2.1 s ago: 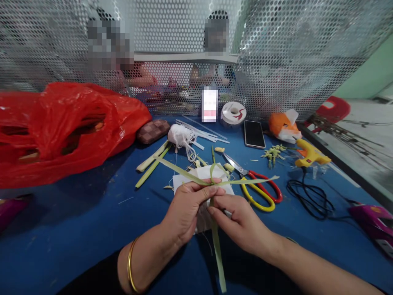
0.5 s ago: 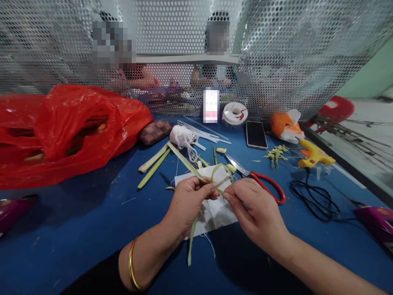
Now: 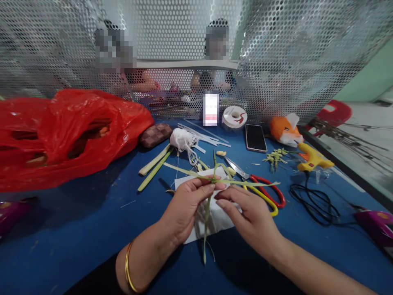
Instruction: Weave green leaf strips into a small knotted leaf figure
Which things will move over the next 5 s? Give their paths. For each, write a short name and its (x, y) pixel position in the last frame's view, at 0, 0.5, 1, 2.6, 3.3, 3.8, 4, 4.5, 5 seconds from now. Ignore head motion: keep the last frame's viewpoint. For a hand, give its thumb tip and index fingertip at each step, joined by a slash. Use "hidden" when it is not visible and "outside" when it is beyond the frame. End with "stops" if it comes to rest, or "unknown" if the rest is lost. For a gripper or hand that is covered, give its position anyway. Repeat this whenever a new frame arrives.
woven green leaf strip figure: (213, 181) (218, 188) (218, 188) (209, 180) (208, 184) (207, 183) (212, 187) (217, 193) (229, 183)
left hand: (221, 186)/(221, 180) (226, 192)/(222, 185) (224, 191)/(221, 184) (213, 179)/(213, 179) (214, 180)/(212, 183) (213, 180)/(212, 182) (209, 173)/(218, 184) (209, 168)/(227, 190) (213, 187)/(212, 185)
right hand: (220, 199)/(217, 205) (213, 203)/(221, 219) (213, 205)/(218, 220) (247, 210)/(236, 192) (220, 207)/(226, 224) (219, 203)/(221, 215) (230, 183)/(223, 192) (222, 191)/(217, 187) (229, 179)/(228, 177)

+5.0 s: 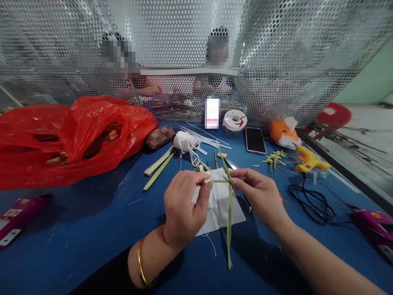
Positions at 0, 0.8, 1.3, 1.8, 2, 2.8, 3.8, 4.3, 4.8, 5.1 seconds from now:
woven green leaf strip figure: (229, 182) (218, 186) (202, 174) (221, 202) (226, 203) (203, 185) (210, 190) (210, 189) (205, 184) (209, 188)
left hand: (214, 185)/(213, 183) (225, 189)/(221, 174) (206, 173)/(208, 172) (234, 215)/(235, 216) (231, 208)/(231, 212) (208, 181)/(211, 178) (215, 180)/(216, 183) (214, 181)/(218, 182) (210, 177)/(212, 177) (214, 180)/(215, 183)
right hand: (229, 179)/(229, 177) (221, 189)/(222, 186) (224, 193)/(223, 191) (221, 197)/(218, 189) (217, 200)/(218, 205) (211, 221)/(201, 216) (226, 186)/(225, 193) (226, 179)/(228, 196) (219, 187)/(222, 193) (223, 200)/(215, 195)

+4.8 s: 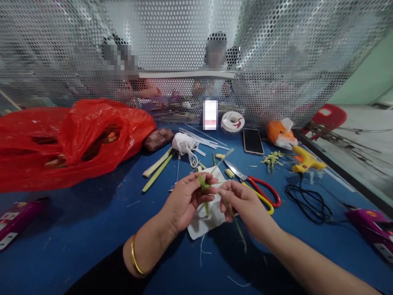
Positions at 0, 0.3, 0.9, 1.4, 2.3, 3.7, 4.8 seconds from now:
woven green leaf strip figure: (204, 185) (207, 189) (220, 203) (211, 194) (210, 195) (209, 192) (210, 196)
left hand: (208, 177)/(210, 178) (212, 181)/(214, 183) (232, 200)/(227, 207) (219, 187)/(216, 193) (217, 187)/(218, 191) (217, 188)/(211, 190) (218, 191)/(214, 195)
right hand: (218, 187)/(220, 193) (221, 201)/(213, 195) (223, 188)/(224, 199) (225, 202)/(220, 200) (223, 193)/(219, 190) (222, 197)/(211, 200) (222, 215)/(210, 214)

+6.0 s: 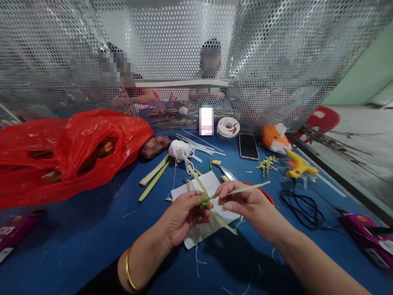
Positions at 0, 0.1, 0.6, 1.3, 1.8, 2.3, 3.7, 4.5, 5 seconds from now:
left hand: (210, 199)/(205, 199) (210, 199)/(206, 199) (213, 203)/(208, 200) (212, 201)/(207, 199) (208, 200)/(211, 199) (210, 195)/(215, 199) (208, 193)/(212, 195) (211, 194)/(214, 200) (213, 196)/(218, 202)
right hand: (222, 204)/(222, 200) (224, 199)/(222, 198) (223, 199)/(221, 201) (233, 198)/(237, 202) (229, 199)/(235, 203) (222, 198)/(228, 204) (217, 200)/(221, 202) (215, 202)/(219, 204) (220, 189)/(222, 202)

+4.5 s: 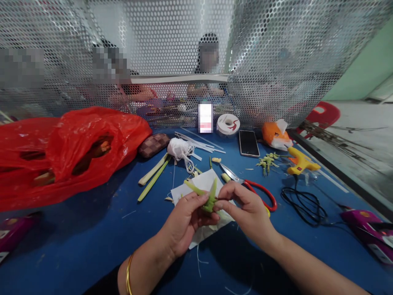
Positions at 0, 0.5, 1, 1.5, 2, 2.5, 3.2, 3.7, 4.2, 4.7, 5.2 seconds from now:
woven green leaf strip figure: (209, 204) (213, 204) (222, 220) (221, 217) (207, 193) (204, 190) (202, 187) (204, 191) (217, 201) (222, 227) (219, 220)
left hand: (212, 193)/(214, 198) (214, 195)/(219, 200) (224, 208)/(230, 220) (225, 207)/(231, 220) (210, 190)/(213, 192) (213, 197)/(212, 193) (211, 192)/(211, 188) (211, 192)/(209, 185) (219, 203)/(220, 198) (228, 214)/(236, 225) (234, 221)/(242, 231)
right hand: (216, 201)/(220, 203) (221, 187)/(223, 201) (219, 191)/(221, 198) (218, 190)/(220, 197) (214, 195)/(218, 210) (213, 207)/(223, 219) (206, 218)/(205, 220) (203, 233)/(216, 246) (232, 198)/(225, 195) (196, 201)/(200, 204) (200, 181)/(204, 184)

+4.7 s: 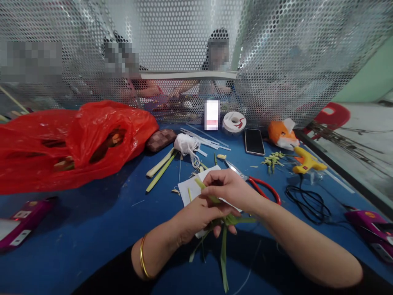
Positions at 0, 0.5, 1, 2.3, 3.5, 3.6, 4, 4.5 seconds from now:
woven green leaf strip figure: (227, 216) (225, 210) (210, 193) (208, 186) (223, 197) (230, 209) (231, 216) (231, 219)
left hand: (233, 206)/(240, 216) (240, 212)/(247, 221) (212, 182)/(220, 187) (214, 179)/(216, 186) (227, 197)/(229, 200) (234, 210)/(236, 215) (238, 219)/(242, 225) (239, 220)/(235, 225)
right hand: (203, 192)/(207, 194) (207, 173)/(210, 176) (225, 185)/(230, 192) (219, 197)/(228, 212) (235, 176)/(229, 172) (226, 187)/(222, 190) (214, 200)/(219, 200) (210, 200)/(215, 201)

